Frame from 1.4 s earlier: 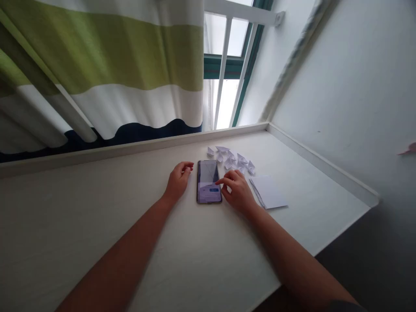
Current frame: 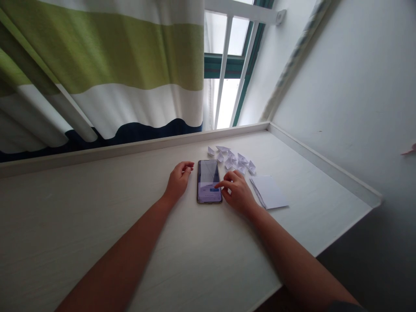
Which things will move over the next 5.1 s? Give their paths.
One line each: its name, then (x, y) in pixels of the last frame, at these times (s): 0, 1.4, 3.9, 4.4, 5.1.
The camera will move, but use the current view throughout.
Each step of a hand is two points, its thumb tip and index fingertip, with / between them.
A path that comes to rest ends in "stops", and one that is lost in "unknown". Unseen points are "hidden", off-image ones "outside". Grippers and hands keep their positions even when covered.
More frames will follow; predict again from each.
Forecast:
left hand: (189, 168)/(194, 165) (189, 168)/(194, 165) (197, 166)/(199, 164) (213, 169)/(217, 164) unknown
right hand: (223, 187)/(215, 188) (225, 186)/(217, 188) (227, 172)/(225, 173) (233, 172)/(232, 171) unknown

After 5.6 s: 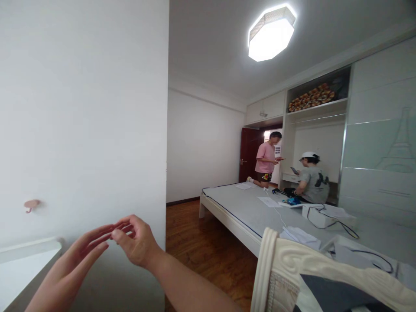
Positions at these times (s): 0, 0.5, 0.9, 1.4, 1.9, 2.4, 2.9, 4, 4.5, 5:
left hand: (108, 244)/(114, 228) (8, 280)/(32, 252) unknown
right hand: (111, 235)/(110, 228) (34, 262)/(31, 247) unknown

